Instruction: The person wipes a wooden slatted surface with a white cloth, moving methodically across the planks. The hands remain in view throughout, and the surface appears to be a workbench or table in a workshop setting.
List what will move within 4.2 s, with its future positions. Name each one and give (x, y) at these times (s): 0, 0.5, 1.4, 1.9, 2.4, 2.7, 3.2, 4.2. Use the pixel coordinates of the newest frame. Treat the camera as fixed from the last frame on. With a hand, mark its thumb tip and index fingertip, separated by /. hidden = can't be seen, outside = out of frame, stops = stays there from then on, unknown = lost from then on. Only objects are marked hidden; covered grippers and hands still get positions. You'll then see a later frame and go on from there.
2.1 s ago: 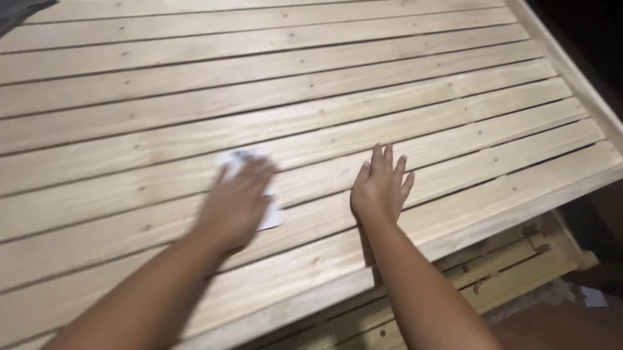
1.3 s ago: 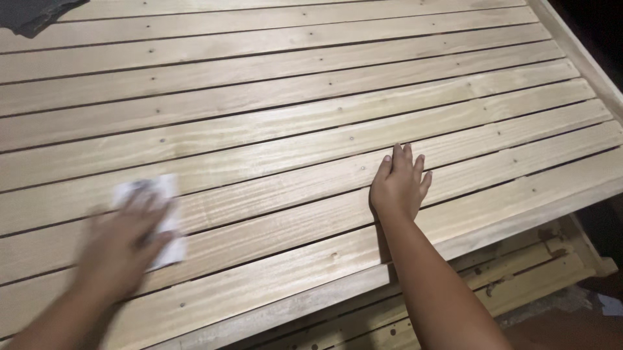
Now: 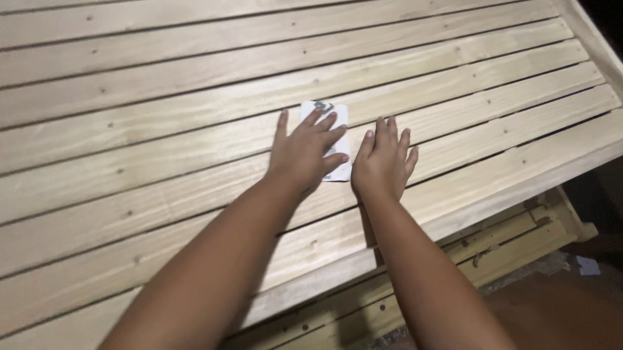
white printed sheet (sandpaper/cloth): (325, 140) (132, 201) (176, 194) (228, 176) (300, 151) (287, 155) (127, 165) (135, 74)
left hand: (341, 163)/(339, 132) (163, 217)/(154, 176) (206, 207)/(195, 168) (255, 193)/(247, 152) (325, 166)/(321, 132) (301, 164)/(303, 138) (169, 171)/(133, 134) (163, 72)/(145, 41)
right hand: (369, 133)/(381, 119) (366, 133)/(379, 118) (366, 133)/(379, 118) (369, 132)/(380, 118) (367, 132)/(380, 118) (367, 132)/(379, 116) (302, 132)/(337, 106) (306, 134)/(341, 108)

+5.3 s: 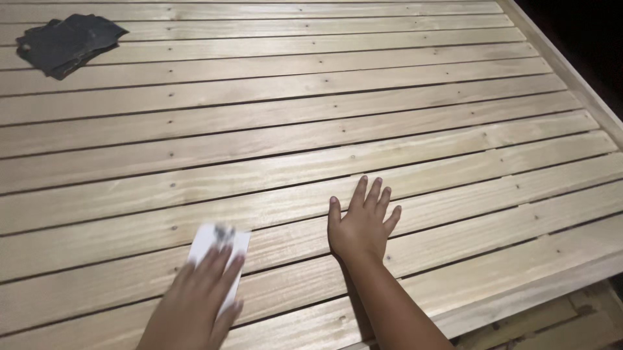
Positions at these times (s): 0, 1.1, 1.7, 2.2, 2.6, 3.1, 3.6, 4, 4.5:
white printed sheet (sandpaper/cloth): (214, 267) (246, 168) (162, 180) (341, 163) (173, 188) (338, 156) (151, 151) (183, 182) (355, 146)
left hand: (238, 294)/(236, 248) (263, 196)/(265, 162) (178, 199)/(191, 172) (346, 187)/(361, 175) (182, 215)/(199, 189) (348, 176)/(354, 152) (169, 165)/(165, 137) (202, 206)/(198, 172) (366, 169)/(367, 144)
right hand: (334, 200)/(367, 178) (334, 203)/(365, 180) (335, 202)/(367, 179) (337, 204)/(366, 182) (339, 201)/(368, 179) (339, 205)/(371, 183) (342, 203)/(372, 181) (343, 206)/(373, 184) (347, 206)/(377, 183)

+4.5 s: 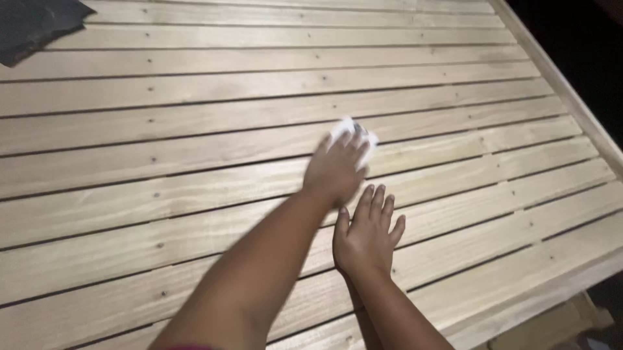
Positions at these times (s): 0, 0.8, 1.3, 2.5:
white printed sheet (sandpaper/cloth): (349, 146) (297, 131) (130, 294) (143, 159)
left hand: (359, 170)/(361, 144) (299, 149)/(299, 122) (161, 318)/(152, 268) (171, 163)/(161, 134)
right hand: (343, 210)/(373, 186) (342, 209)/(375, 185) (342, 194)/(371, 174) (260, 220)/(289, 185)

